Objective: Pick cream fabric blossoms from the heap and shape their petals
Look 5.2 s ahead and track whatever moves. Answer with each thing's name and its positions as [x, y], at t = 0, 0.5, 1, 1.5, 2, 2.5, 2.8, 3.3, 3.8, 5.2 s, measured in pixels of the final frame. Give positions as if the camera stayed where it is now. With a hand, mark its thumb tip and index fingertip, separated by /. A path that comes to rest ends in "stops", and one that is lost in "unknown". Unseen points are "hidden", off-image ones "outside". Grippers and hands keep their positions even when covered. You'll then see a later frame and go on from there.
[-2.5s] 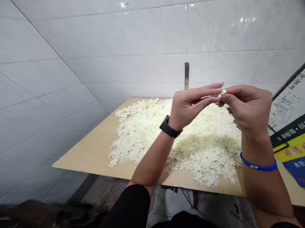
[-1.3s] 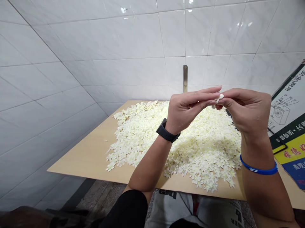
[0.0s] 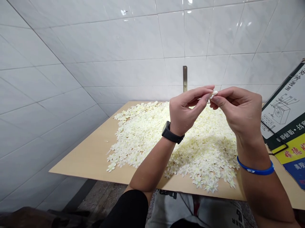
small stack of cream fabric blossoms: [213, 96] [212, 96] [209, 95] [203, 90] [210, 96] [210, 96] [209, 95] [211, 97] stops
left hand: [212, 96]/[216, 93] [212, 95]/[215, 92] [210, 94]/[212, 92] [203, 89]/[204, 88] [210, 95]/[211, 93] [213, 94]/[212, 93] [210, 93]/[210, 92] [212, 93]/[212, 93] stops
right hand: [211, 96]/[212, 100] [211, 95]/[211, 100] [213, 93]/[214, 101] [210, 105]/[210, 112] [208, 93]/[209, 98] [211, 91]/[211, 99] [208, 94]/[208, 99] [209, 94]/[209, 101] [210, 95]/[210, 101] [211, 97]/[210, 100]

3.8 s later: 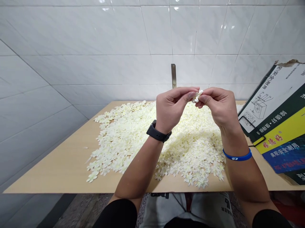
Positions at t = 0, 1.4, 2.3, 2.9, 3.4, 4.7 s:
small stack of cream fabric blossoms: [198, 96] [199, 94] [197, 90] [190, 88] [197, 93] [198, 91]
left hand: [198, 92]/[198, 92] [199, 93]/[200, 91] [199, 94]/[199, 85] [195, 93]/[195, 83] [202, 98]/[202, 88] [198, 94]/[200, 87]

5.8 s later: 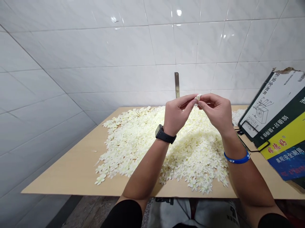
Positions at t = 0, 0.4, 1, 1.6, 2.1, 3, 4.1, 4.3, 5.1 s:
small stack of cream fabric blossoms: [198, 98] [198, 97] [191, 95] [197, 100] [198, 99] [199, 98] [197, 100] [194, 100] [199, 99]
left hand: [198, 101]/[200, 95] [196, 102]/[202, 96] [191, 98]/[193, 95] [196, 101]/[199, 99] [196, 102]/[201, 98] [198, 103]/[201, 98] [194, 99]/[195, 99] [194, 99]/[194, 100] [196, 100]/[197, 101]
right hand: [197, 101]/[197, 102] [196, 98]/[198, 101] [200, 107]/[201, 112] [197, 102]/[196, 104] [198, 100]/[197, 102] [198, 99]/[198, 101] [201, 100]/[200, 105] [203, 101]/[204, 107] [201, 100]/[198, 103]

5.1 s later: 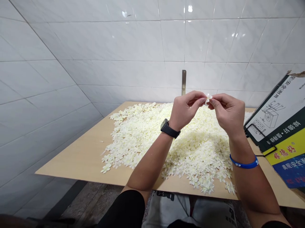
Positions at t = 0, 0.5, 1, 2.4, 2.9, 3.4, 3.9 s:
small stack of cream fabric blossoms: [208, 98] [207, 100] [199, 126] [198, 135] [200, 131] [199, 133] [198, 134]
left hand: [206, 99]/[207, 100] [205, 96]/[204, 103] [200, 126]/[198, 128] [195, 132]/[195, 135] [194, 130]/[193, 132] [196, 134]/[199, 132] [196, 133]/[198, 134]
right hand: [210, 99]/[207, 102] [207, 101]/[207, 105] [201, 126]/[200, 129] [199, 134]/[200, 136] [200, 133]/[202, 132] [198, 134]/[201, 136] [198, 134]/[199, 137]

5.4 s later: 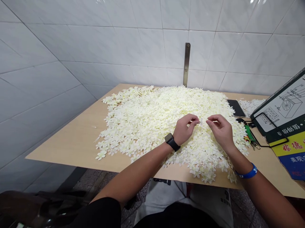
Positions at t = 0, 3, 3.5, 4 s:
left hand: [199, 121]/[199, 123] [119, 102]/[115, 102] unknown
right hand: [206, 121]/[208, 120] [246, 164]/[242, 158] stops

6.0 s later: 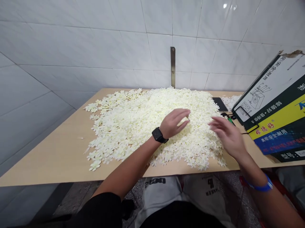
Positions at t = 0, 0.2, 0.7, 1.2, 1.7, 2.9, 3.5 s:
small stack of cream fabric blossoms: [188, 117] [191, 120] [200, 99] [214, 93] [212, 94] [209, 93] [206, 85]
left hand: [189, 122]/[192, 113] [192, 126]/[197, 119] [198, 105]/[207, 93] [215, 101]/[227, 86] [215, 99]/[228, 82] [203, 90]/[218, 83] [203, 95]/[224, 70]
right hand: [215, 131]/[212, 120] [188, 119]/[185, 112] [192, 102]/[189, 106] [224, 85]/[203, 96] [219, 84]/[210, 99] [216, 84]/[204, 98] [211, 81]/[201, 95]

